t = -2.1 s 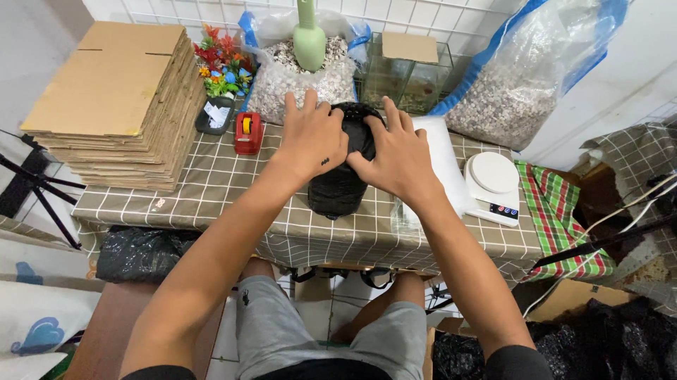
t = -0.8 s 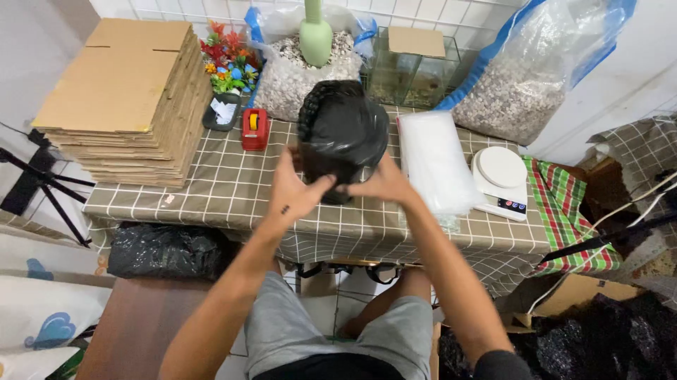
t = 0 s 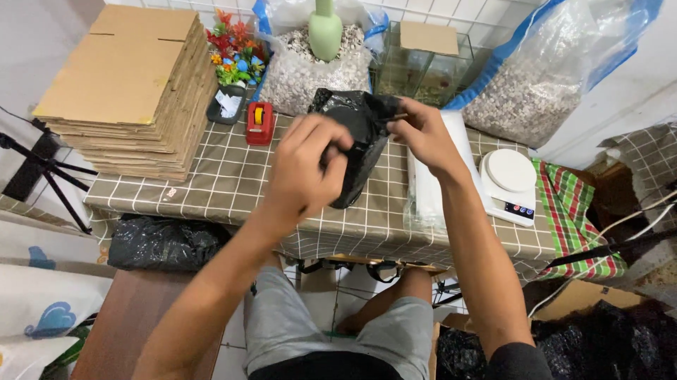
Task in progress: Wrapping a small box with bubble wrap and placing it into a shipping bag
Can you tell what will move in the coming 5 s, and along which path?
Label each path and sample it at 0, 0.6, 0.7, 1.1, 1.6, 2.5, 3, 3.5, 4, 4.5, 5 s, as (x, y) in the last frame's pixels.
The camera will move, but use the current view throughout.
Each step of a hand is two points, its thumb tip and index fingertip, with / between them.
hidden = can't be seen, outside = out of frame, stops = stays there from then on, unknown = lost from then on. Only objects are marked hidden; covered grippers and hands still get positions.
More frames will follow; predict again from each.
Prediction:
box wrapped in black bubble wrap: (351, 146) (346, 151) stops
left hand: (330, 151)/(345, 146) (360, 91)/(353, 94) (358, 91)/(357, 94) (342, 104)/(372, 76) (354, 127)/(358, 122) (346, 141)/(366, 121) (343, 135)/(370, 119) (344, 139)/(367, 124) (344, 138)/(368, 117) (358, 138)/(374, 118) (357, 140)/(372, 119)
right hand: (390, 127)/(381, 106) (384, 115)/(382, 108) (386, 116)/(382, 107) (388, 118)/(376, 110) (381, 121)/(374, 108) (383, 103)/(390, 111) (366, 101)/(368, 93) (365, 99)/(356, 90) (354, 92)/(355, 88) (366, 90)/(365, 91) (380, 101)/(379, 103)

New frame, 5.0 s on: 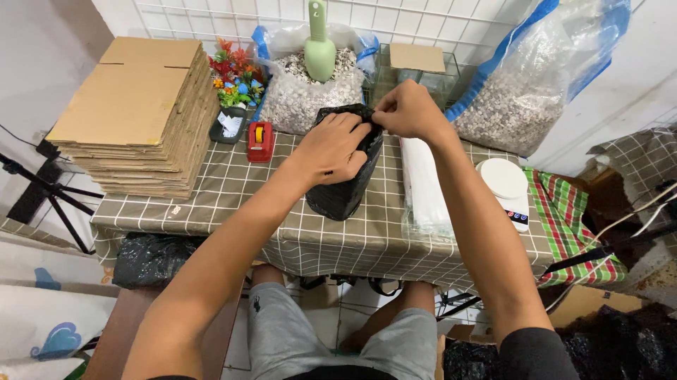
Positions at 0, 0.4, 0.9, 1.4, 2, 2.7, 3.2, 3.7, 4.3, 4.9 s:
left hand: (355, 152)/(369, 132) (361, 146)/(368, 132) (370, 147)/(363, 136) (372, 147)/(358, 143) (369, 146)/(355, 143) (367, 143)/(358, 132) (357, 136)/(359, 137) (306, 153)/(329, 112) (308, 133)/(305, 97) (328, 169)/(316, 133)
right hand: (376, 115)/(375, 117) (376, 110)/(373, 116) (375, 113)/(370, 118) (373, 111)/(370, 113) (345, 102)/(343, 107) (347, 99)/(345, 107) (349, 87)/(346, 96) (351, 173)/(368, 139) (349, 187)/(405, 139) (375, 180)/(399, 143)

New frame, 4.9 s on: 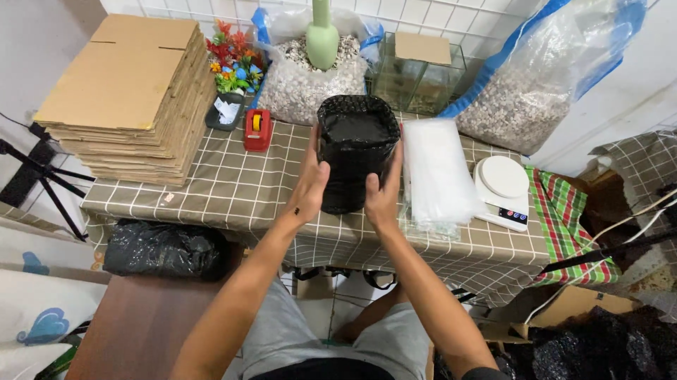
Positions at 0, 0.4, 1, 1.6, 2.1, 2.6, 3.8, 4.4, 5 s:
left hand: (324, 161)/(313, 122) (337, 160)/(316, 122) (344, 145)/(337, 145) (333, 133)/(330, 148) (332, 137)/(317, 107) (333, 138)/(338, 97) (354, 144)/(330, 115) (348, 143)/(328, 112) (296, 128)/(288, 106)
right hand: (373, 173)/(399, 136) (378, 156)/(395, 127) (374, 146)/(378, 147) (373, 139)/(376, 151) (374, 139)/(384, 127) (379, 136)/(394, 129) (387, 122)/(396, 124) (351, 145)/(384, 120) (347, 155)/(383, 119)

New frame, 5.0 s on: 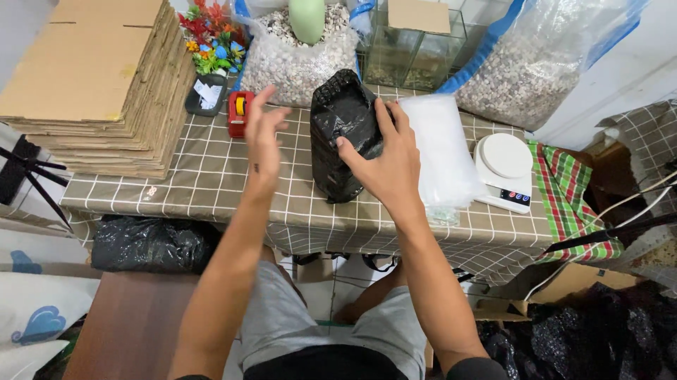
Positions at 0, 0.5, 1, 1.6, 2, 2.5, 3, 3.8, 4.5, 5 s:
left hand: (281, 113)/(272, 88) (225, 109)/(224, 110) (238, 115)/(235, 112) (236, 117)/(235, 121) (238, 125)/(242, 128) (241, 133)/(247, 129) (337, 130)/(343, 125) (342, 133)/(346, 123) (339, 143)/(342, 113) (339, 146)/(341, 110)
right hand: (338, 142)/(377, 99) (336, 143)/(376, 99) (335, 142)/(372, 100) (338, 140)/(375, 100) (337, 143)/(374, 101) (331, 145)/(372, 101) (335, 149)/(374, 102) (334, 156)/(374, 101) (333, 162)/(375, 102) (334, 162)/(374, 102)

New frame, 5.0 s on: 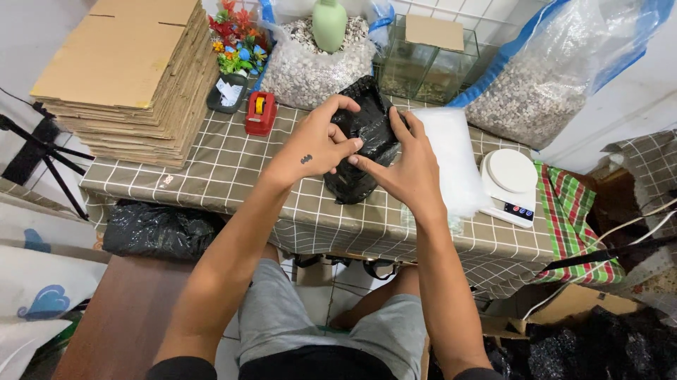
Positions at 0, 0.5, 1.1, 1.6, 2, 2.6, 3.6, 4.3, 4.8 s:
left hand: (355, 146)/(359, 114) (355, 144)/(365, 140) (327, 148)/(313, 118) (371, 152)/(341, 78) (359, 145)/(348, 101) (342, 133)/(347, 79) (291, 106)/(287, 65) (258, 112)/(257, 120) (258, 115)/(259, 120)
right hand: (349, 161)/(390, 109) (351, 160)/(390, 107) (351, 161)/(393, 110) (347, 179)/(385, 133) (376, 172)/(383, 130) (344, 166)/(399, 142) (334, 150)/(336, 130) stops

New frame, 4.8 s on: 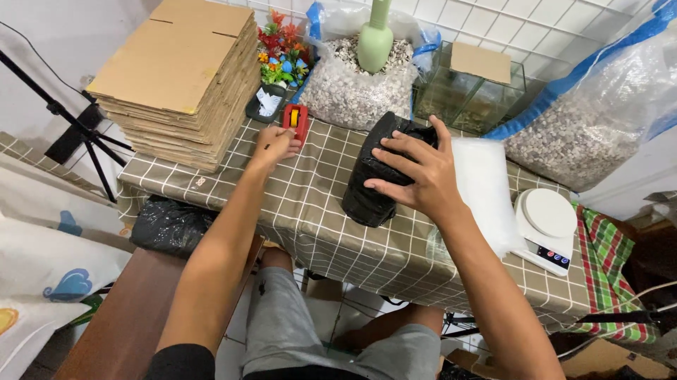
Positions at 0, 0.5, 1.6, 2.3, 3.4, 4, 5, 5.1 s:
box wrapped in black bubble wrap: (384, 169) (383, 170) (392, 173) (393, 175) (393, 175) (394, 174) (400, 178) (400, 182)
left hand: (293, 128)/(292, 132) (291, 147)/(294, 149) (369, 159)/(357, 147) (370, 159)/(355, 146) (376, 164)/(381, 159) (362, 190)/(355, 138) (388, 180)/(378, 159) (389, 177)/(382, 162)
right hand: (367, 178)/(375, 157) (365, 182)/(374, 159) (367, 181)/(383, 166) (367, 182)/(383, 168) (364, 185)/(385, 168) (469, 156)/(468, 120) (421, 189)/(437, 175) (422, 185)/(433, 172)

